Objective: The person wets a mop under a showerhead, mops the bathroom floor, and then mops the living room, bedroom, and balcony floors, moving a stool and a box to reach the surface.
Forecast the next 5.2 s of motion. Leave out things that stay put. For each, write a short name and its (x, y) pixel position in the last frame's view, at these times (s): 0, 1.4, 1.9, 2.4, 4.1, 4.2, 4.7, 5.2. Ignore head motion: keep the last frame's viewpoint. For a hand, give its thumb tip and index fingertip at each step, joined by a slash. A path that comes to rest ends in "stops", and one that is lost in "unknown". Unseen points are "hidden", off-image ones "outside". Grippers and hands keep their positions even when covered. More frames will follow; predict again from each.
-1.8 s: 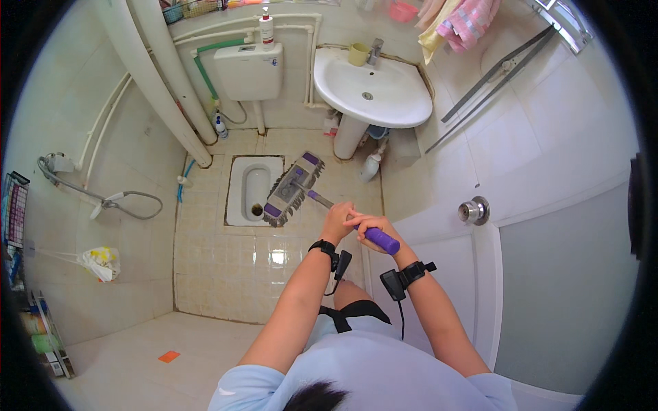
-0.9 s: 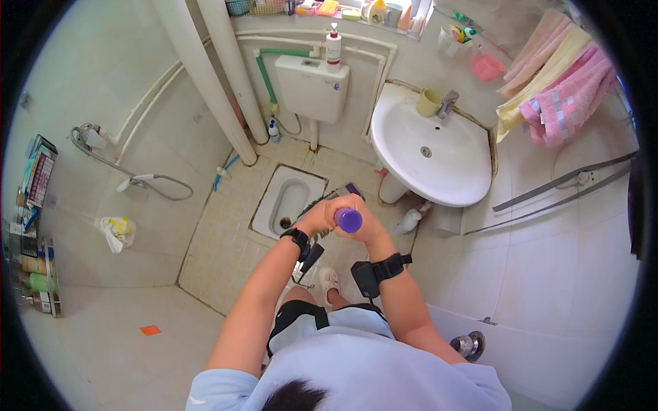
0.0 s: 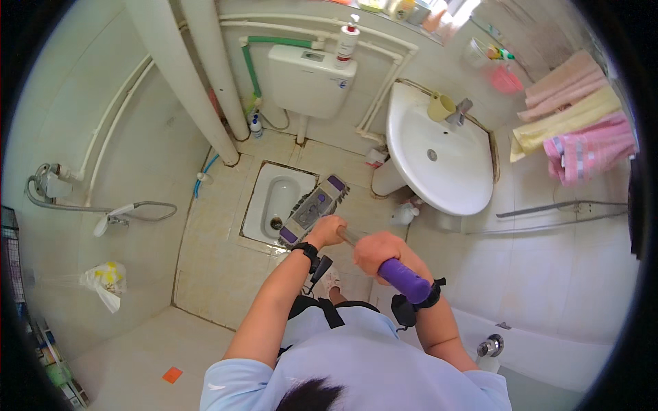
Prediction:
flat mop with purple handle: (347, 236) (202, 258) (218, 317) (232, 378) (223, 379) (253, 386) (241, 378) outside
left hand: (343, 230)/(340, 228) (217, 247)/(209, 243) (220, 307)/(208, 309) (219, 342)/(214, 340) (243, 350)/(240, 353) (239, 354)/(233, 356) (250, 354)/(244, 353) outside
right hand: (377, 282)/(378, 270) (186, 279)/(179, 260) (225, 347)/(220, 343) outside outside outside outside/(266, 410) outside

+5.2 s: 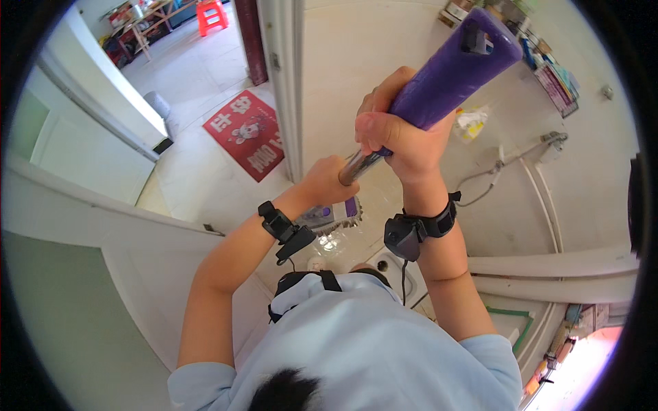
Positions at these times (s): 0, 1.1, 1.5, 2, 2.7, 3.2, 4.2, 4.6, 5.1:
flat mop with purple handle: (355, 167) (175, 41) (178, 30) (170, 52) (179, 58) (178, 54) (168, 17) (181, 6) outside
left hand: (353, 183)/(343, 181) (178, 69)/(177, 60) (177, 53)/(177, 49) (179, 68)/(182, 64) (187, 75)/(193, 78) (178, 68)/(185, 71) (150, 22)/(152, 23) (167, 9)/(169, 11) outside/(183, 1)
right hand: (359, 124)/(376, 116) (141, 44)/(148, 38) (143, 33)/(148, 26) (162, 61)/(163, 56) (188, 69)/(189, 72) (179, 77)/(181, 76) (155, 35)/(154, 35) (172, 20)/(170, 20) (188, 9)/(186, 9)

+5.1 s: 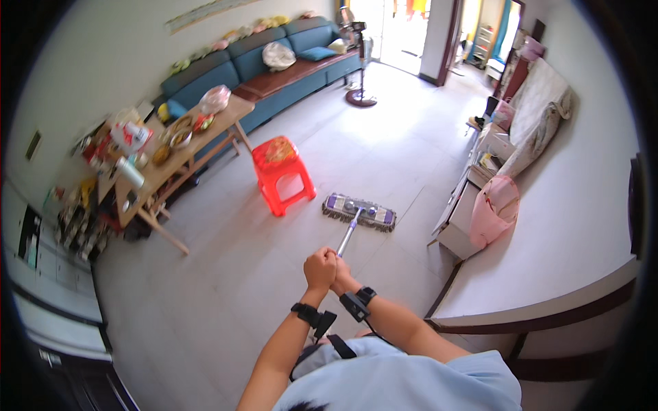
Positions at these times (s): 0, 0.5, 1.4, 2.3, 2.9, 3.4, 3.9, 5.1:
flat mop with purple handle: (353, 224) (359, 162) (398, 104) (440, 79) (447, 75) (458, 72) (466, 71) (475, 65)
left hand: (329, 252)/(333, 252) (328, 174)/(332, 177) (382, 101)/(383, 105) (436, 81)/(436, 83) (448, 79)/(448, 83) (454, 74)/(454, 77) (461, 71)/(462, 73) (476, 72)/(476, 74)
right hand: (330, 251)/(324, 250) (331, 188)/(326, 186) (380, 116)/(377, 115) (431, 87)/(429, 87) (443, 83)/(440, 83) (450, 70)/(449, 71) (456, 71)/(455, 72) (472, 67)/(472, 68)

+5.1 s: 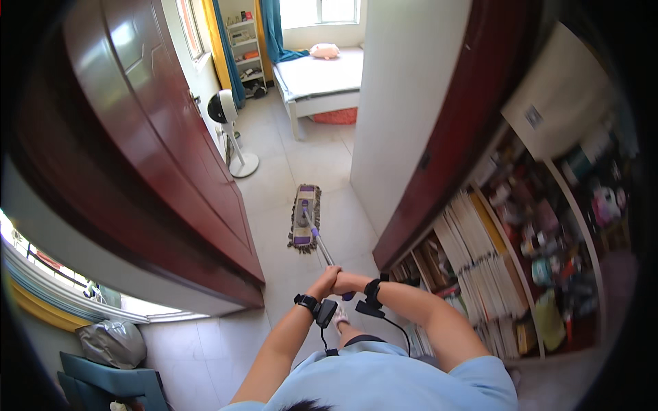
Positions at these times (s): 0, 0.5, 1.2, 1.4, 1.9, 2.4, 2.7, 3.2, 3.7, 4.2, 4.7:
flat mop with purple handle: (315, 232) (286, 158) (266, 114) (260, 107) (252, 94) (241, 87) (245, 85) (260, 80) (251, 78) (253, 78) (246, 73)
left hand: (342, 263)/(345, 267) (307, 179)/(309, 184) (284, 123)/(287, 129) (278, 113)/(282, 118) (270, 98)/(273, 100) (257, 92)/(260, 94) (258, 91)/(260, 93) (281, 84)/(281, 87) (264, 83)/(266, 86) (271, 83)/(271, 86) (256, 75)/(259, 76)
right hand: (328, 286)/(329, 286) (302, 198)/(302, 199) (281, 132)/(282, 134) (274, 118)/(274, 118) (267, 97)/(267, 99) (253, 90)/(253, 92) (254, 86)/(255, 87) (273, 72)/(275, 76) (260, 78)/(262, 79) (263, 73)/(266, 76) (254, 78)/(253, 79)

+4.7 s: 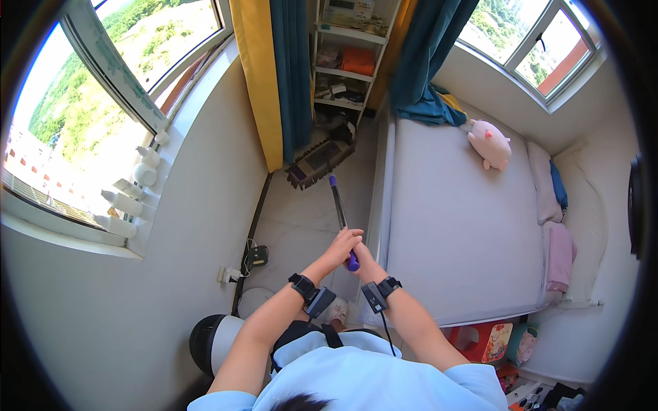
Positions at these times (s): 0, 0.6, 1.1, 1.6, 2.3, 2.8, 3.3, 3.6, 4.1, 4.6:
flat mop with purple handle: (334, 185) (351, 217) (339, 177) (320, 149) (304, 155) (302, 198) (315, 170) (311, 180) (320, 167) (307, 188)
left hand: (358, 235)/(363, 233) (374, 261)/(379, 250) (338, 235)/(338, 226) (342, 206)/(337, 192) (255, 207)/(256, 194) (260, 293)/(256, 273) (275, 238)/(275, 222) (267, 262)/(264, 245) (281, 238)/(278, 223) (257, 277)/(252, 256)
right hand: (348, 236)/(344, 240) (374, 277)/(367, 286) (350, 220)/(342, 227) (344, 175)/(327, 178) (293, 174)/(298, 175) (287, 234)/(304, 223) (306, 194)/(318, 188) (298, 214)/(315, 201) (306, 200)/(322, 188) (290, 227)/(307, 212)

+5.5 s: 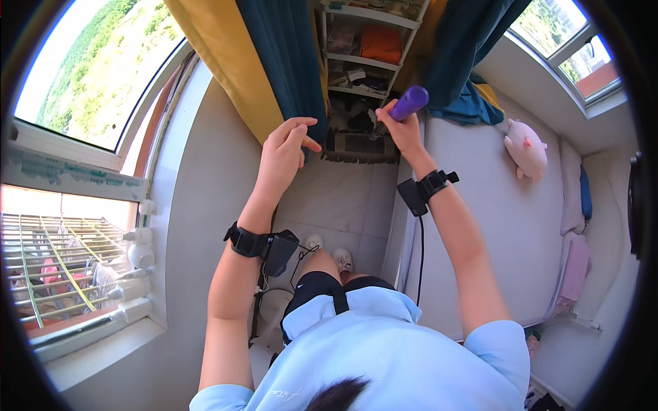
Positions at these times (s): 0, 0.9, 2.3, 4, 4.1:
flat mop with purple handle: (382, 123) (358, 63) (380, 51) (362, 55) (361, 55)
left hand: (305, 124)/(319, 119) (373, 30)/(372, 22) (406, 36)/(401, 33) (386, 36)/(382, 32) (387, 36)/(383, 32)
right hand: (378, 109)/(382, 111) (349, 78)/(352, 80) (367, 79)/(373, 83) (357, 79)/(360, 81) (358, 79)/(360, 80)

